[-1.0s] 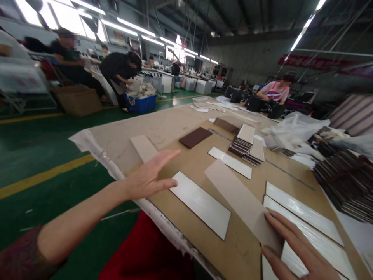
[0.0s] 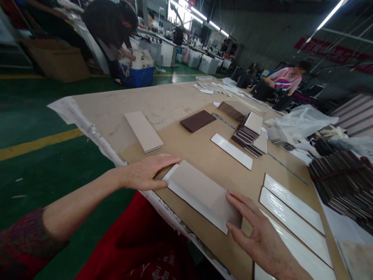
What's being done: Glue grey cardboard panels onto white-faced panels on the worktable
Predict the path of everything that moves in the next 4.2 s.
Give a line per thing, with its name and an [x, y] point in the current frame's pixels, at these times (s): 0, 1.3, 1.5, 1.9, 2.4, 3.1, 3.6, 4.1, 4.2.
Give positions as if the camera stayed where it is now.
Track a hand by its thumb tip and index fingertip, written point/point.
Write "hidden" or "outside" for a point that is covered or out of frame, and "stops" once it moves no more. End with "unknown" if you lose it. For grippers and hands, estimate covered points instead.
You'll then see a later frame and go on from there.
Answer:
grey cardboard panel: [204, 194] [196, 191] [196, 191] [194, 190] [195, 190] [194, 190] [196, 192] [200, 202] [200, 203]
white-faced panel: [195, 205] [190, 202] [191, 203] [190, 202] [190, 198] [190, 195] [192, 196] [196, 205] [195, 204]
left hand: [167, 183]/[182, 160] [169, 182]/[181, 165] [169, 183]/[180, 165] [169, 182]/[180, 169] [170, 182]/[181, 169] [169, 182]/[182, 170] [174, 209]/[187, 183] [172, 210]/[184, 184] [170, 208]/[183, 184]
right hand: [233, 220]/[226, 197] [222, 218]/[216, 195] [222, 217]/[215, 196] [222, 219]/[213, 196] [220, 224]/[215, 200] [218, 225]/[214, 201] [200, 233]/[205, 203] [235, 242]/[231, 214] [222, 257]/[224, 213]

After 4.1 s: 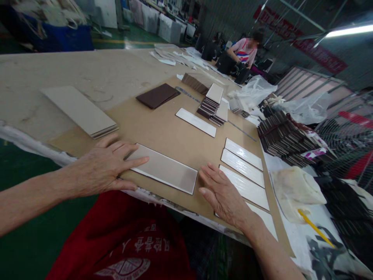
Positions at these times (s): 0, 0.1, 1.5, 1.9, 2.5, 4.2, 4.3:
grey cardboard panel: [163, 169] [163, 169] [227, 105] [224, 108] stops
white-faced panel: [163, 173] [162, 173] [227, 106] hidden hidden hidden hidden
white-faced panel: [196, 122] [196, 122] [196, 122] [197, 121] [184, 127] hidden [167, 159]
grey cardboard panel: [79, 110] [79, 110] [79, 110] [79, 110] [79, 110] [88, 114] [87, 110]
right hand: [198, 191]/[196, 173] [188, 205]/[190, 174] [221, 116]/[224, 113] [212, 124]/[215, 121] [194, 138]/[196, 128] unknown

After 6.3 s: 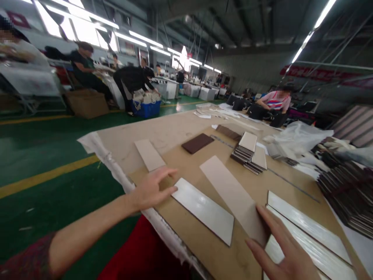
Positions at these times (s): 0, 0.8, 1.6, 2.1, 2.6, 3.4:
white-faced panel: [203, 209] [195, 221] [195, 221] [192, 218] [193, 215] [192, 213]
left hand: [177, 194]/[182, 181] [172, 200]/[183, 179] [173, 199]/[183, 182] [174, 200]/[183, 188] [175, 201]/[183, 190] [174, 201]/[184, 191]

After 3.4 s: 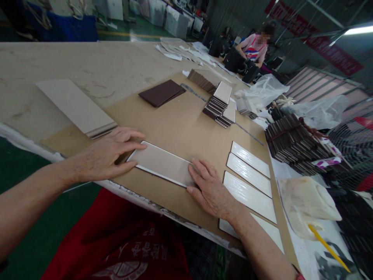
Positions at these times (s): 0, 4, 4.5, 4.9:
grey cardboard panel: [163, 163] [232, 110] stops
grey cardboard panel: [75, 107] [83, 112] [88, 123] [174, 246]
left hand: [136, 161]/[148, 149] [58, 110]/[98, 108] [63, 128]/[101, 106] [176, 260]/[208, 246]

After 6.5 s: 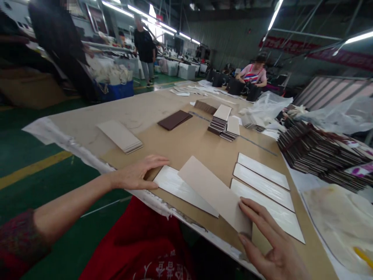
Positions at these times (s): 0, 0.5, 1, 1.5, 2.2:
grey cardboard panel: [216, 193] [188, 184] [186, 185] [184, 185] [180, 184]
white-faced panel: [182, 189] [188, 200] [191, 202] [189, 203] [181, 197]
left hand: [158, 185]/[170, 164] [157, 183]/[166, 161] [156, 183]/[165, 160] [157, 183]/[166, 162] [157, 183]/[166, 172]
right hand: [245, 230]/[240, 204] [213, 204]/[207, 187] [213, 202]/[206, 186] [210, 202]/[204, 187] [209, 207]/[203, 191]

